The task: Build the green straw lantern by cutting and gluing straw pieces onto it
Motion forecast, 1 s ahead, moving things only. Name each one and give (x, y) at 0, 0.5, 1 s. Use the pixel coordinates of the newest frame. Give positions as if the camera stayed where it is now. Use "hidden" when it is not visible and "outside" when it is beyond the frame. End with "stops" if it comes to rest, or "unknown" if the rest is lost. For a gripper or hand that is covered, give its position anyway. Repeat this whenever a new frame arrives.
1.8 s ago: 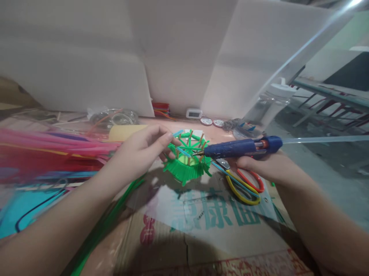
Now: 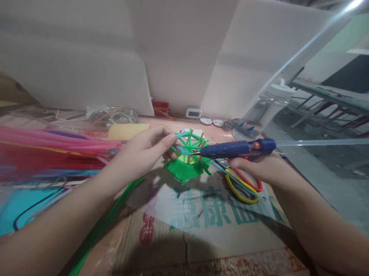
dark blue hot glue gun: (240, 149) (246, 146) (251, 143)

